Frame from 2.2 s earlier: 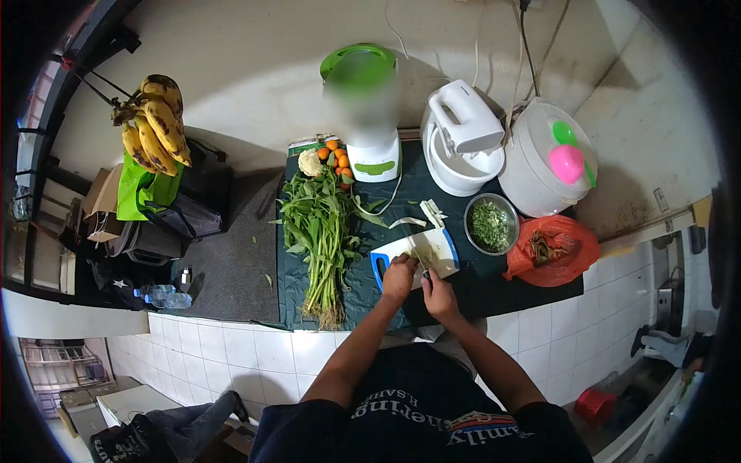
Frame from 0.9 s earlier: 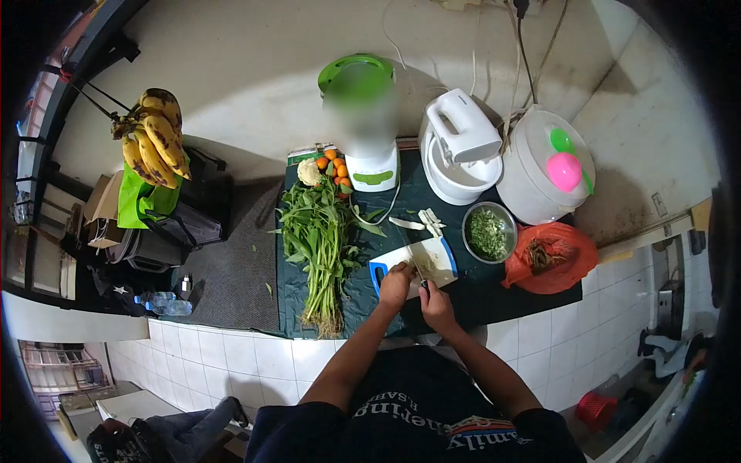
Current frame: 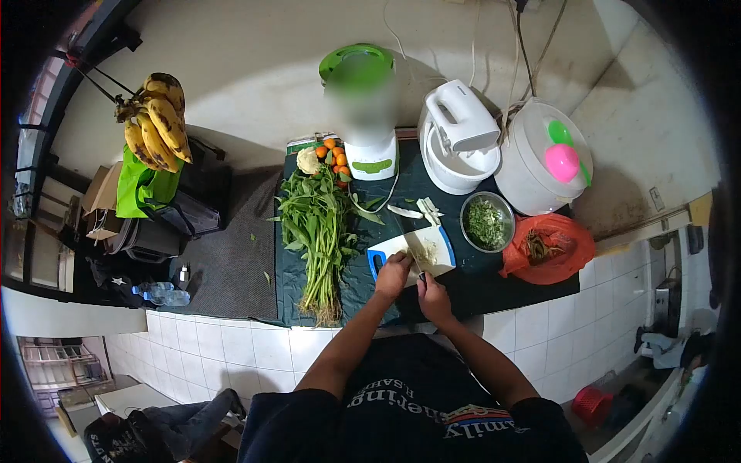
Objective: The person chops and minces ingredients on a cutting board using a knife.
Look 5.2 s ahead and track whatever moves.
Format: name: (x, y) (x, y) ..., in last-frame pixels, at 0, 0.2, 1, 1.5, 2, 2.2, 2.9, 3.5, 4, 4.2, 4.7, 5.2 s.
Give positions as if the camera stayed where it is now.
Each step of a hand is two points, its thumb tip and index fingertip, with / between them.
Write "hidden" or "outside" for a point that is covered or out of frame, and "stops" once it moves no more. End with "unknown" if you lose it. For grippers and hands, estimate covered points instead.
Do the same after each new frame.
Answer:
right hand: (418, 280)/(425, 273) (416, 270)/(422, 265) (416, 270)/(421, 262) (418, 277)/(424, 270) (419, 281)/(425, 275) (416, 279)/(423, 270) (416, 271)/(419, 255) (415, 276)/(418, 260) (415, 281)/(419, 265) (413, 273)/(417, 257) (413, 275)/(416, 259) (414, 280)/(418, 264)

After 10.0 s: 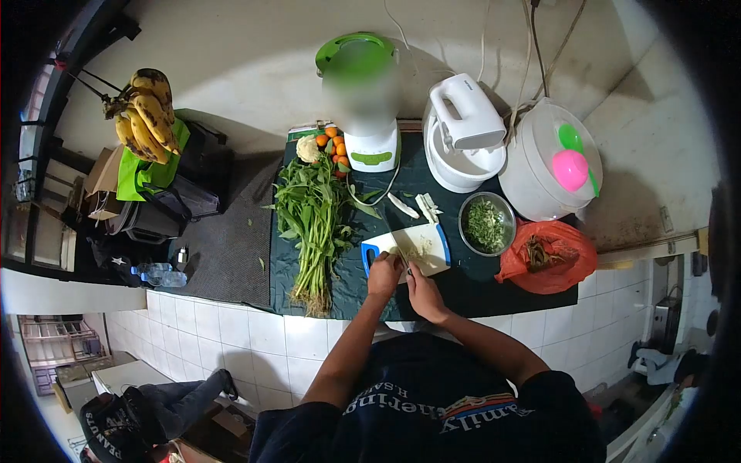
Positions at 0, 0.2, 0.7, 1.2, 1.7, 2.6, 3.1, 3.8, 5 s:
kitchen knife: (402, 253) (402, 258) (402, 258) (401, 251) (399, 248) (402, 254) (401, 258) (417, 253) (403, 261)
left hand: (399, 263)/(398, 259) (400, 262)/(397, 259) (399, 260)/(397, 261) (399, 261)/(396, 259) (400, 261)/(398, 261) (400, 263)/(397, 263) (400, 262)/(398, 260) (404, 264)/(404, 260) (413, 281)/(431, 260)
right hand: (410, 275)/(412, 259) (408, 282)/(411, 266) (408, 282)/(411, 265) (408, 275)/(410, 258) (406, 270)/(408, 253) (409, 275)/(412, 259) (407, 280)/(410, 263) (436, 280)/(438, 267) (428, 290)/(432, 274)

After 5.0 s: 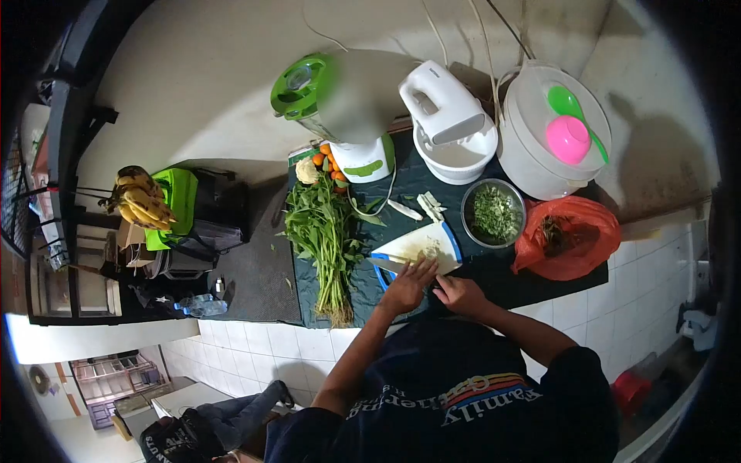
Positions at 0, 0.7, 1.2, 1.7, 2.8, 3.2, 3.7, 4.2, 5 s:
kitchen knife: (408, 267) (428, 257) (427, 260) (424, 263) (433, 263) (431, 267) (426, 268) (420, 257) (421, 263)
short pale stalk strips: (426, 207) (426, 207) (426, 207) (427, 207) (412, 249) stops
left hand: (421, 286)/(435, 262) (417, 228)/(420, 221) (425, 226)/(426, 221) (435, 221)/(437, 216) (416, 259)/(414, 254) stops
right hand: (437, 293)/(439, 276) (451, 283)/(455, 271) (448, 284)/(453, 275) (448, 286)/(450, 274) (445, 285)/(448, 277) (440, 289)/(444, 277) (436, 290)/(440, 274) (429, 278)/(434, 266) (430, 284)/(435, 271)

